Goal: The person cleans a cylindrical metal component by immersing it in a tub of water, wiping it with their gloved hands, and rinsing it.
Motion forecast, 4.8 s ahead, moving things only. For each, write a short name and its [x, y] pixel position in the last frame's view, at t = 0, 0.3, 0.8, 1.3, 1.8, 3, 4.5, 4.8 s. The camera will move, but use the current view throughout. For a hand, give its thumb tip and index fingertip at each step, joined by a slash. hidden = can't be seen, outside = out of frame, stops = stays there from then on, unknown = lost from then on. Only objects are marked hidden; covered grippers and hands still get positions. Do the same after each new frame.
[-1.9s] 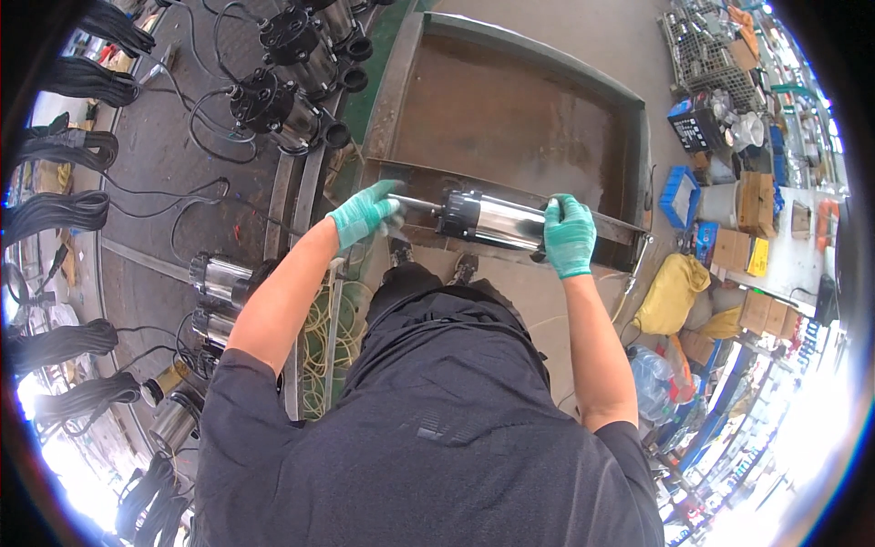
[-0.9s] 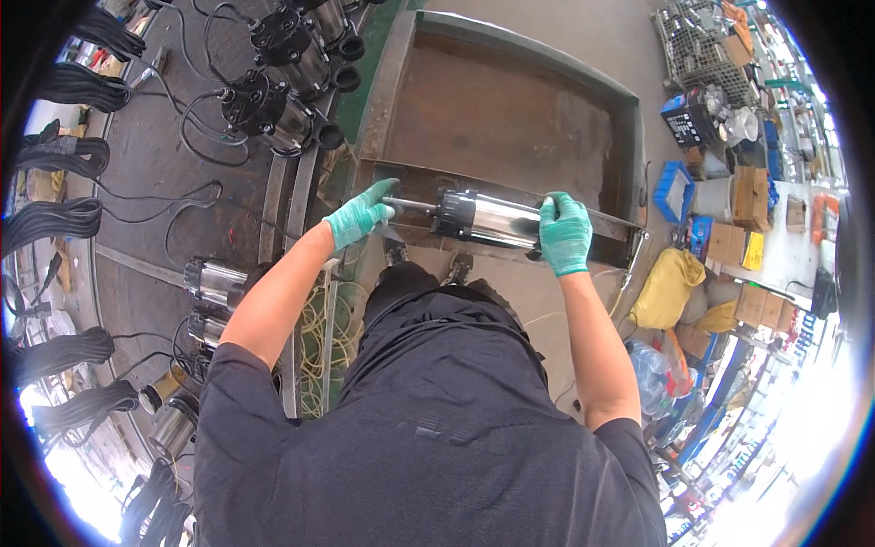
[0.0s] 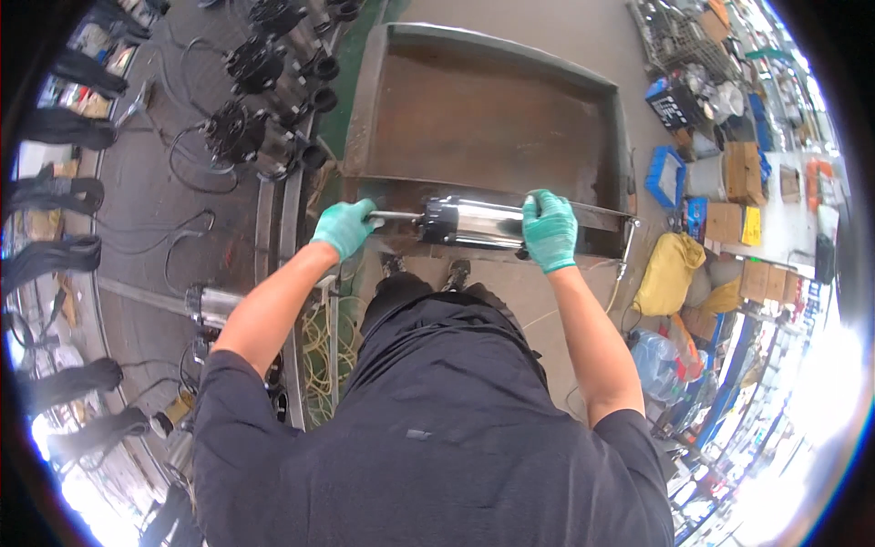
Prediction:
metal air nozzle with hose: hidden hidden hidden hidden hidden hidden [377, 254] [345, 263]
left hand: [377, 224]/[371, 213] [374, 222]/[376, 203] [373, 197]/[359, 226] [367, 215]/[367, 209] [362, 226]/[352, 228] [368, 226]/[370, 198] [342, 195]/[358, 205] [335, 195]/[343, 207]
right hand: [530, 198]/[532, 198] [521, 200]/[525, 203] [514, 199]/[518, 203] [511, 198]/[515, 200] [510, 200]/[513, 202] [516, 197]/[519, 200] [472, 249]/[477, 228] [514, 208]/[515, 205]

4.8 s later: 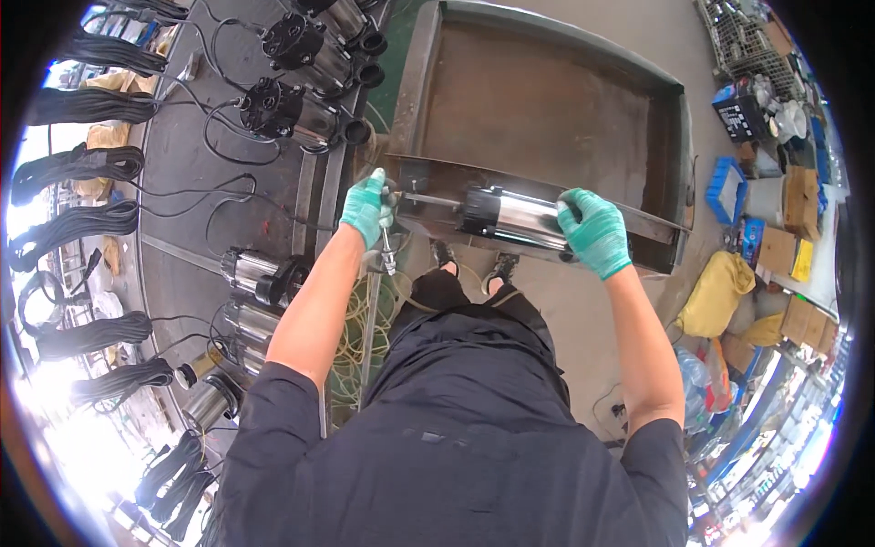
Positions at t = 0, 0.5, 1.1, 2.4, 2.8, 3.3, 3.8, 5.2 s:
steel cylindrical pump motor with black ends: [522, 220] [522, 222] [519, 222] [506, 211] [533, 220] [591, 142] [541, 138] [534, 135]
thin metal tube fitting: [431, 200] [431, 200] [431, 200] [431, 200] [436, 197] [513, 116] [473, 121] [468, 121]
left hand: [381, 169]/[389, 183] [397, 174]/[403, 187] [391, 173]/[397, 185] [406, 230]/[394, 226] [411, 214]/[411, 219] [466, 139]/[449, 140] [454, 130]/[442, 142] [434, 130]/[420, 142]
right hand: [565, 204]/[567, 201] [570, 204]/[570, 197] [565, 208]/[567, 197] [632, 239]/[644, 224] [597, 207]/[596, 204] [630, 143]/[633, 138] [578, 136]/[581, 119] [658, 181]/[659, 185]

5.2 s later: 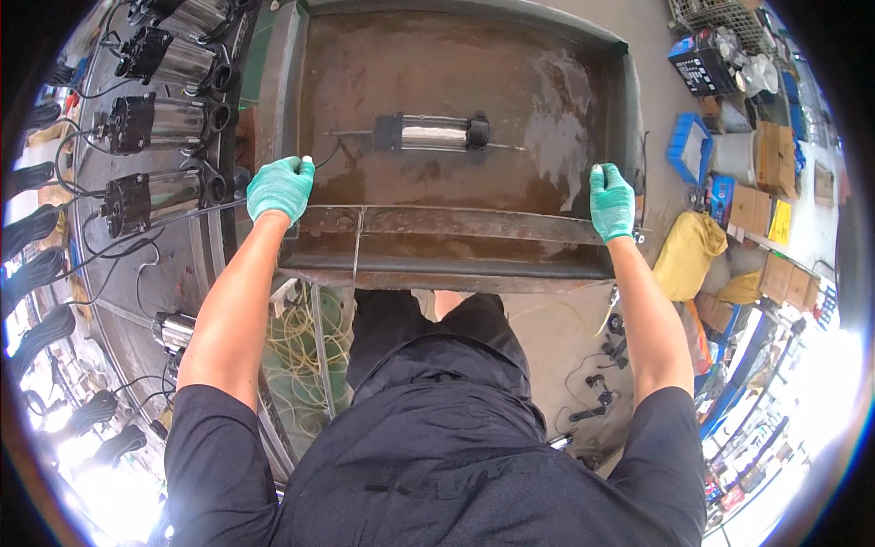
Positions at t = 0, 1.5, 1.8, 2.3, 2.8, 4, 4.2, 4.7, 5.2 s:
steel cylindrical pump motor with black ends: [432, 133] [432, 133] [432, 133] [454, 130] [453, 141] [439, 151] [440, 150] [453, 138] [376, 258]
thin metal tube fitting: [351, 133] [351, 133] [351, 133] hidden hidden hidden hidden [336, 119] [261, 272]
left hand: [308, 157]/[299, 170] [298, 156]/[292, 159] [298, 156]/[294, 147] [463, 123]/[445, 116] [455, 137]/[442, 128] [433, 154]/[419, 150] [435, 154]/[420, 151] [446, 159]/[410, 158] [469, 272]/[432, 277]
right hand: [597, 166]/[600, 169] [598, 167]/[600, 170] [598, 167]/[600, 171] [594, 163]/[595, 171] [589, 163]/[588, 169] [587, 162]/[586, 170] [589, 162]/[588, 170] [573, 184]/[576, 167] [499, 261]/[495, 239]

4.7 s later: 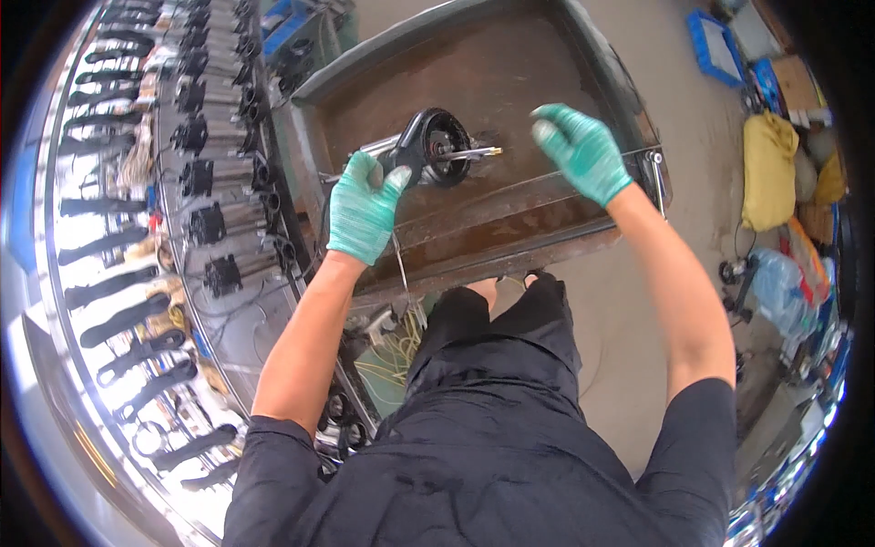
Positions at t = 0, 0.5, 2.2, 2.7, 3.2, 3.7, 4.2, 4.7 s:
steel cylindrical pump motor with black ends: [407, 153] [391, 266] [450, 254] stops
thin metal tube fitting: [332, 178] [315, 306] [379, 276] [375, 279] [377, 277] [367, 284] [370, 279] [345, 260]
left hand: [409, 171]/[378, 184] [455, 253]/[423, 266] [373, 287]/[367, 267] [368, 283]/[362, 264] [375, 288]/[367, 267] [362, 281]/[361, 265] [358, 274]/[364, 273] [340, 262]/[344, 269]
right hand: [534, 135]/[537, 118] [500, 235]/[490, 218] [467, 219]/[474, 211] stops

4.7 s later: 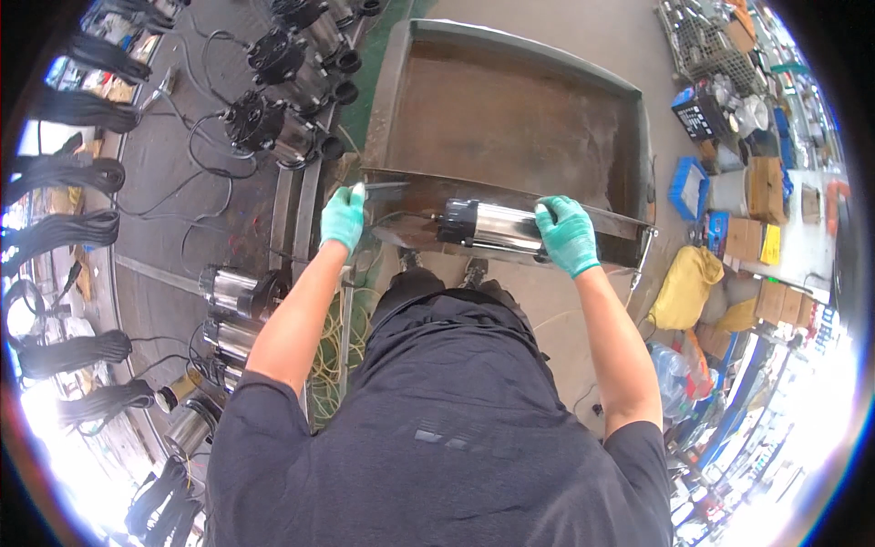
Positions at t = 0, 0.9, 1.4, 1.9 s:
left hand: [367, 186]/[359, 196] [451, 245]/[458, 195] stops
right hand: [543, 207]/[544, 203] [556, 245]/[560, 238] [575, 233]/[562, 227] [564, 249]/[565, 250]

